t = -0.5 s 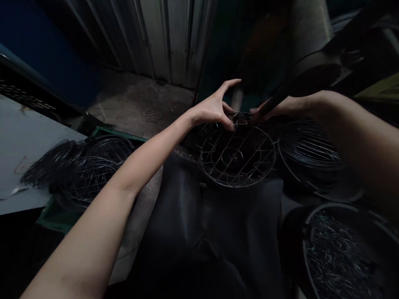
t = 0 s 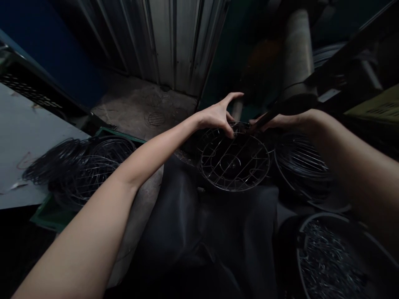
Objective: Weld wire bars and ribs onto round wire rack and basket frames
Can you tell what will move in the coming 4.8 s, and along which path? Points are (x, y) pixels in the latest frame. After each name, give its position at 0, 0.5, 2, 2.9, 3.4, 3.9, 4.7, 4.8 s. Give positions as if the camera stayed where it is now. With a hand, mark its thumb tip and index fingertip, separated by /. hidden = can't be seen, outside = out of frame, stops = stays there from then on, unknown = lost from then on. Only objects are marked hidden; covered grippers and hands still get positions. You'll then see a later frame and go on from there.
round wire basket frame: (235, 157) (233, 158) (238, 157) (232, 156) (231, 157) (229, 155) (222, 154) (215, 165)
left hand: (233, 137)/(244, 95) (234, 138)/(241, 95) (255, 126)/(271, 81) (232, 118)/(226, 122) (226, 114)/(228, 116) (186, 134)/(189, 135) (191, 131)/(191, 136) (191, 134)/(190, 139)
right hand: (249, 124)/(248, 130) (251, 127)/(249, 131) (257, 115)/(267, 128) (269, 135)/(258, 137) (264, 135)/(257, 140) (270, 151)/(264, 148) (259, 146)/(251, 152) (256, 172)/(249, 175)

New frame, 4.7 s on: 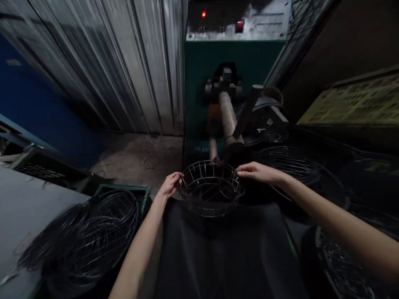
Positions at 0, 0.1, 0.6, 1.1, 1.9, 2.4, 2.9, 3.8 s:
round wire basket frame: (210, 188) (207, 199) (231, 241) (258, 218) outside outside outside (254, 294)
left hand: (181, 174)/(182, 177) (181, 177)/(182, 180) (227, 218)/(223, 208) (241, 261)/(236, 244) outside outside outside (243, 272)/(245, 275)
right hand: (233, 176)/(232, 180) (239, 197)/(238, 201) (223, 232)/(220, 217) (297, 217)/(287, 214) outside outside outside (258, 191)/(256, 191)

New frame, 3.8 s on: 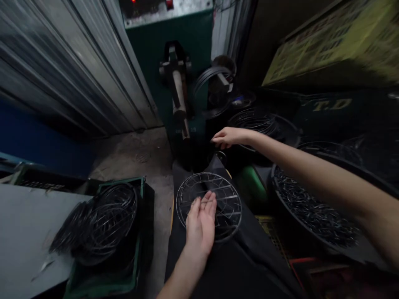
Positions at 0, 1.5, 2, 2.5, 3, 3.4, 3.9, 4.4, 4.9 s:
round wire basket frame: (209, 206) (206, 193) (204, 188) (204, 186) (210, 184) (213, 180) (213, 183) (218, 180) (211, 183)
round wire rack with parallel bars: hidden (210, 191) (208, 189) (211, 185) (214, 186) (219, 183) (220, 187) (219, 181) (217, 183)
left hand: (202, 197)/(203, 198) (193, 168)/(197, 169) (191, 156)/(194, 163) (188, 158)/(189, 162) (208, 176)/(213, 169) (205, 180)/(209, 176) (209, 185)/(224, 179) (202, 168)/(208, 159) (195, 160)/(202, 154)
right hand: (210, 145)/(212, 146) (220, 180)/(209, 178) (217, 177)/(205, 177) (217, 175)/(207, 176) (218, 180)/(209, 178) (264, 196)/(263, 200) (240, 197)/(240, 202) (241, 193)/(241, 197) (239, 194)/(239, 196)

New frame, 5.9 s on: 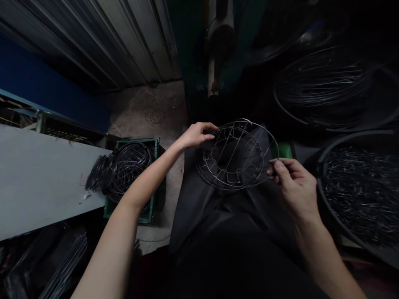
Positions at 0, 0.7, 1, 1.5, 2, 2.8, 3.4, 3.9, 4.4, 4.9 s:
round wire rack with parallel bars: (244, 154) (242, 154) (248, 153) (234, 158) stops
left hand: (214, 137)/(219, 131) (214, 134)/(221, 129) (217, 132)/(222, 126) (211, 136)/(216, 130) (211, 133)/(216, 128) (210, 139)/(216, 129) (209, 144)/(212, 127) (207, 143)/(207, 124) (229, 152)/(235, 140) (229, 159)/(228, 159)
right hand: (273, 161)/(270, 162) (270, 163)/(271, 162) (277, 169)/(278, 166) (262, 162)/(266, 154) (265, 159)/(263, 151) (261, 161)/(262, 151) (259, 166)/(267, 153) (257, 166)/(263, 157) (257, 165)/(262, 161) (276, 159)/(271, 157)

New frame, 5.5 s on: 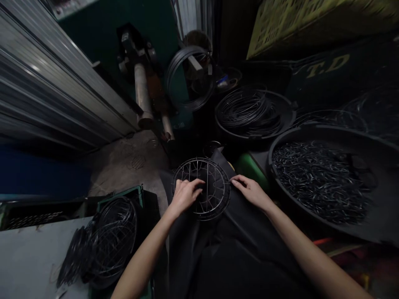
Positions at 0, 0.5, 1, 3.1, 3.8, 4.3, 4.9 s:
round wire basket frame: (201, 189) (201, 192) (204, 188) (346, 137) (253, 167) (265, 170) (319, 165)
round wire rack with parallel bars: (199, 186) (198, 188) (194, 191) (200, 214) stops
left hand: (201, 189)/(204, 183) (198, 191)/(202, 185) (196, 198)/(204, 191) (201, 210)/(201, 200) (206, 152)/(223, 151) (227, 144)/(236, 152) (308, 133)/(295, 151)
right hand: (232, 181)/(229, 182) (232, 185)/(229, 183) (232, 180)/(227, 180) outside (300, 178)/(298, 177) (310, 166)/(310, 163) (325, 140)/(309, 145)

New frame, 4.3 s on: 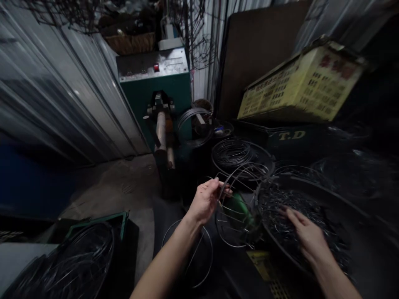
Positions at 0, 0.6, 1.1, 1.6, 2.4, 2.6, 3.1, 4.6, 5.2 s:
round wire basket frame: (244, 203) (281, 205) (275, 200) (259, 175) hidden hidden hidden hidden hidden
round wire rack with parallel bars: (187, 253) (187, 253) (187, 253) (187, 253) (187, 253) (187, 253) (187, 255) (68, 242) (160, 217)
plain wire ring: hidden hidden hidden hidden outside hidden hidden (194, 218) (192, 233)
left hand: (218, 178)/(225, 186) (271, 180)/(266, 192) (273, 181)/(269, 188) (249, 155)/(245, 165) (318, 247)/(320, 237) (253, 221)/(256, 209) (174, 227)/(171, 222) (23, 271)/(26, 272) (134, 222)/(135, 224)
right hand: (286, 211)/(286, 208) (281, 187)/(274, 189) (274, 188)/(272, 187) (316, 214)/(319, 224) outside unknown

